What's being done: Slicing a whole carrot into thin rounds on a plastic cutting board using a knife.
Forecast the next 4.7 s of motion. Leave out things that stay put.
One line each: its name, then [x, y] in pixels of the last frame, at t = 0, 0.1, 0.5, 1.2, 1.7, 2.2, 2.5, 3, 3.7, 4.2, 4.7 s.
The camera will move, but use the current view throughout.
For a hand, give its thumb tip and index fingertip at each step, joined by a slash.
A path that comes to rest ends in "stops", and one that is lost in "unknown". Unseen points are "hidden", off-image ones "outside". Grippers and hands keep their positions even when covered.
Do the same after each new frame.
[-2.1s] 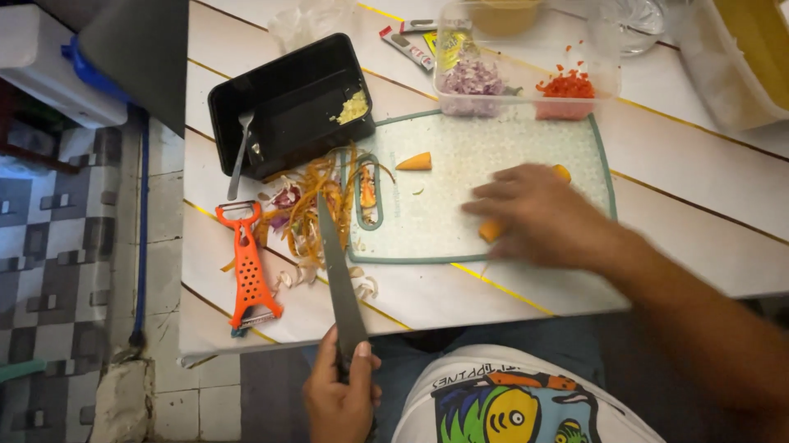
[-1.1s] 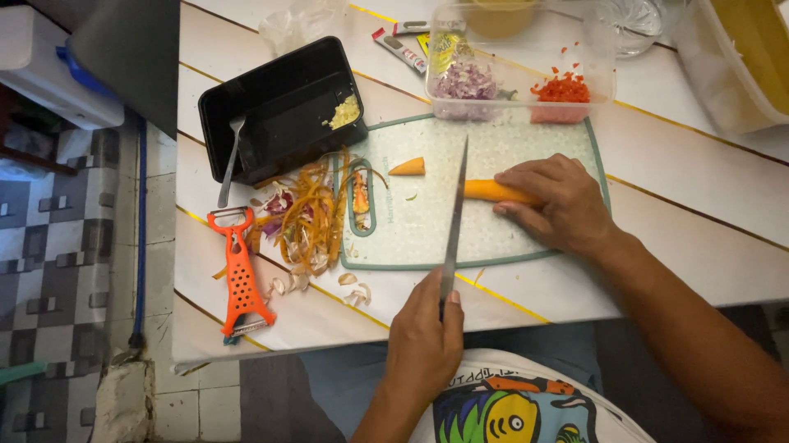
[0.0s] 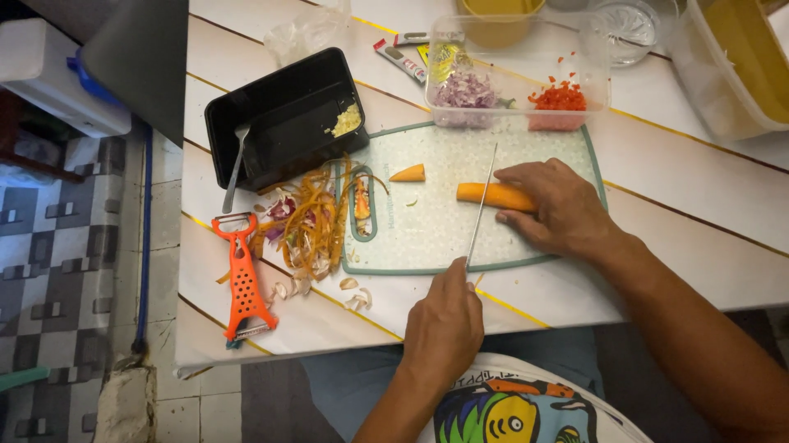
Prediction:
long kitchen knife: [477, 224] [474, 221] [480, 220] [483, 217] [482, 211] stops
large peeled carrot: [505, 196] [505, 194] [509, 194] [515, 189] [515, 189] [515, 189] [509, 186] [515, 185] [523, 186] [520, 186] [516, 188]
left hand: [469, 287]/[464, 258] [469, 286]/[463, 257] [472, 285]/[468, 257] [469, 290]/[472, 279] [466, 286]/[472, 273] [472, 280]/[471, 269] stops
right hand: [501, 216]/[500, 174] [500, 218]/[500, 174] [510, 219]/[511, 177] [567, 150]/[550, 140] [535, 147]/[520, 146] [527, 143]/[520, 152] [493, 171]/[500, 175] [550, 129]/[526, 167] [545, 128]/[515, 167] [544, 129]/[517, 162] [513, 143]/[512, 169]

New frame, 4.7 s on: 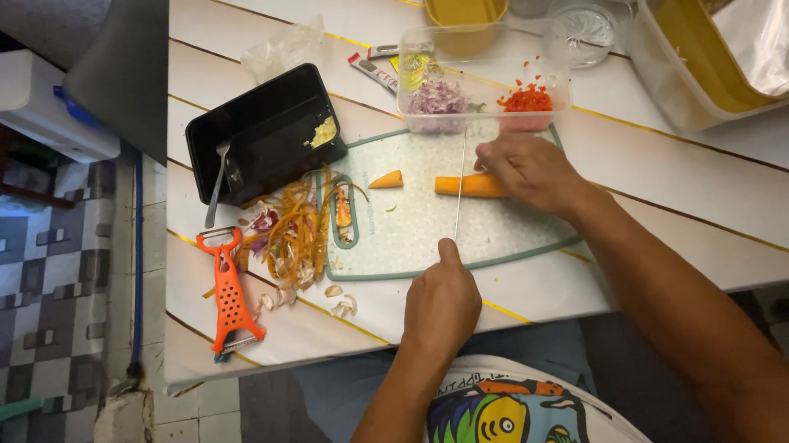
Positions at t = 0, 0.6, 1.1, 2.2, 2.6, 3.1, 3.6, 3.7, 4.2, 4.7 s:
large peeled carrot: [486, 186] [486, 186] [486, 186] [486, 186] [486, 186] [486, 186] [486, 186] [501, 182] [503, 182] [514, 180]
left hand: [454, 277]/[453, 266] [454, 276]/[453, 265] [455, 274]/[454, 266] [449, 281]/[452, 268] [455, 279]/[454, 269] [453, 279]/[449, 270] [449, 260]/[445, 263] [445, 261]/[444, 264] [450, 265]/[451, 271] [456, 270]/[458, 274]
right hand: [480, 145]/[483, 170] [455, 159]/[473, 176] [457, 159]/[474, 174] [418, 116]/[434, 159] [404, 128]/[430, 163] [406, 137]/[420, 159] [484, 148]/[490, 145] [495, 187]/[497, 152] [513, 198]/[507, 169] [521, 197]/[519, 156]

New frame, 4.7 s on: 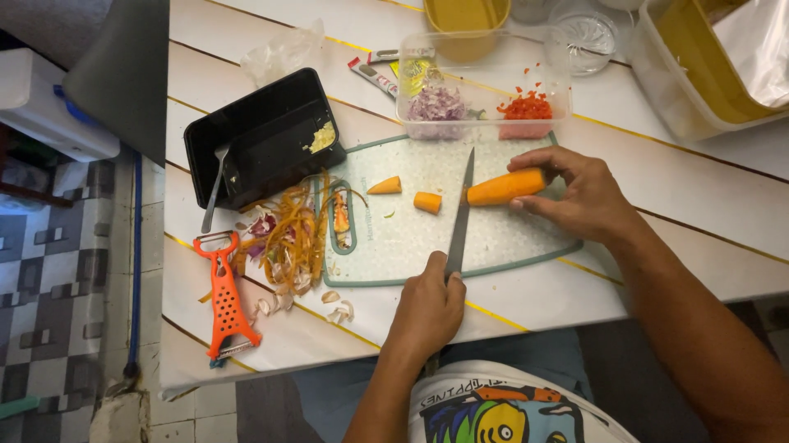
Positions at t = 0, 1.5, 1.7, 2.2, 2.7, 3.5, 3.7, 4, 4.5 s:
long kitchen knife: [460, 225] [452, 194] [450, 197] [474, 182] [484, 180] [490, 176] [492, 175] [483, 180] [479, 190]
large peeled carrot: [507, 187] [478, 192] [478, 191] [471, 198] [472, 199] [476, 201] [479, 201] [475, 197] [472, 193]
left hand: [449, 275]/[452, 279] [444, 262]/[449, 264] [442, 261]/[448, 263] [455, 251]/[460, 251] [470, 259]/[467, 259] [473, 264]/[475, 255] [470, 269]/[473, 255] [464, 271]/[472, 262] [464, 271]/[468, 256]
right hand: [516, 204]/[513, 163] [488, 201]/[485, 158] [488, 198]/[485, 156] [481, 209]/[484, 166] [480, 213]/[492, 176] [553, 88]/[570, 128] [463, 52]/[515, 98] [410, 92]/[474, 122] [398, 112]/[457, 137]

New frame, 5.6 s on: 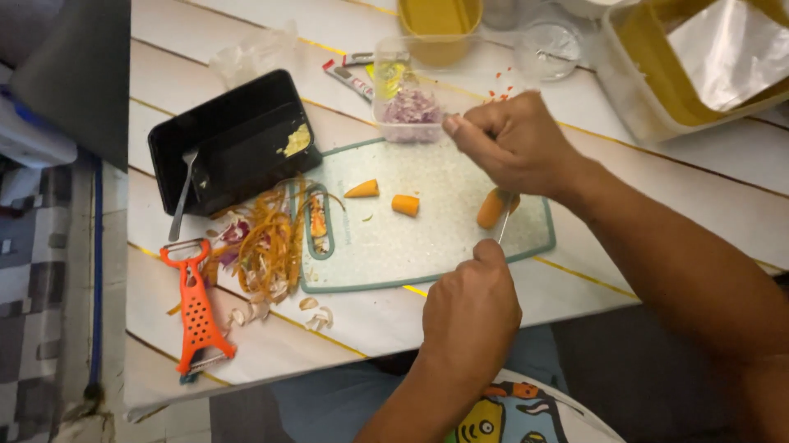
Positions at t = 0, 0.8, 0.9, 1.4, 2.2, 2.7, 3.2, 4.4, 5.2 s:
long kitchen knife: [508, 209] [515, 214] [518, 215] [501, 203] [514, 213] [525, 216] [519, 212] [516, 206] [523, 206]
large peeled carrot: [497, 207] [507, 211] [525, 219] [501, 203] [508, 212] [516, 212] [514, 212] [517, 205] [524, 201]
left hand: [479, 284]/[487, 278] [485, 292]/[494, 280] [493, 292]/[497, 283] [466, 284]/[478, 277] [477, 291]/[489, 286] [488, 291]/[499, 284] [485, 292]/[496, 286] [479, 292]/[491, 284] [502, 281]/[502, 281]
right hand: [451, 126]/[509, 153] [463, 119]/[519, 150] [466, 126]/[519, 157] [486, 86]/[532, 131] [482, 112]/[531, 150] [502, 115]/[553, 153] [510, 99]/[559, 146] [507, 93]/[530, 143] [528, 175]/[533, 195]

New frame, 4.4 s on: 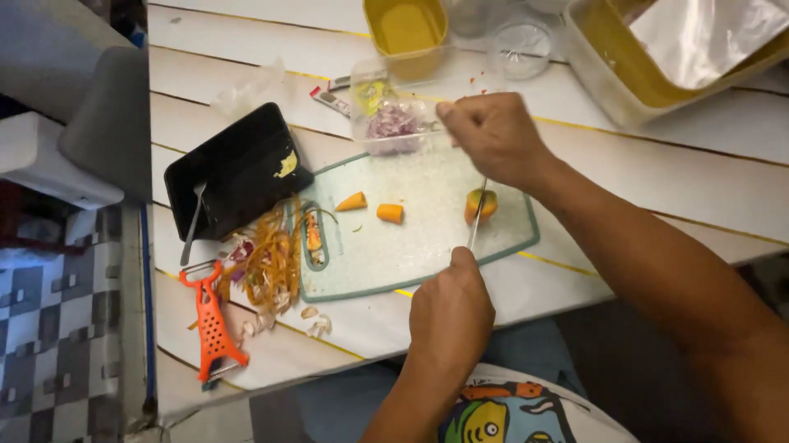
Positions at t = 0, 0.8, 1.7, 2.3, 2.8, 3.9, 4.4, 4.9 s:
long kitchen knife: [480, 207] [484, 207] [491, 192] [493, 188] [474, 205] [460, 205] [474, 211] [480, 211]
large peeled carrot: [481, 206] [481, 202] [490, 192] [489, 190] [475, 215] [458, 204] [466, 210] [469, 209]
left hand: [453, 293]/[463, 284] [471, 280]/[471, 281] [476, 264]/[479, 264] [477, 261]/[480, 258] [466, 274]/[465, 270] [453, 285]/[454, 278] [459, 279]/[456, 276] [464, 277]/[464, 275]
right hand: [438, 107]/[470, 149] [479, 178]/[490, 195] [501, 183]/[499, 178] [505, 178]/[500, 176] [497, 166]/[503, 161] [462, 209]/[466, 182] [464, 199]/[462, 182] [481, 194]/[471, 186]

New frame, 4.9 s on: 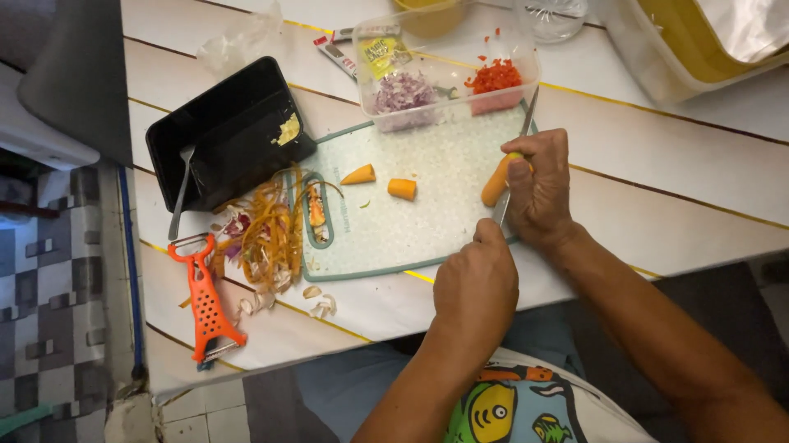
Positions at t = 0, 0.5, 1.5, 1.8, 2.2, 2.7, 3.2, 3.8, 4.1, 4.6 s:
long kitchen knife: [510, 182] [513, 189] [501, 192] [496, 194] [504, 206] [512, 204] [508, 211] [509, 196] [496, 201] [477, 194]
large peeled carrot: [503, 180] [507, 189] [501, 187] [501, 190] [502, 203] [508, 200] [505, 204] [502, 209] [525, 184] [496, 184]
left hand: [488, 254]/[487, 251] [487, 260]/[488, 258] [473, 270]/[475, 263] [469, 273]/[471, 267] [477, 275]/[478, 273] [487, 274]/[487, 271] [488, 278]/[488, 271] [493, 265]/[488, 257] [482, 259]/[475, 256] [471, 253]/[468, 259]
right hand: [520, 162]/[506, 153] [528, 174]/[511, 169] [523, 104]/[520, 146] [509, 79]/[501, 139] [493, 185]/[499, 184] [516, 178]/[510, 182] [508, 176]/[503, 184] [507, 182]/[509, 190] [528, 146]/[531, 167] [496, 180]/[503, 147]

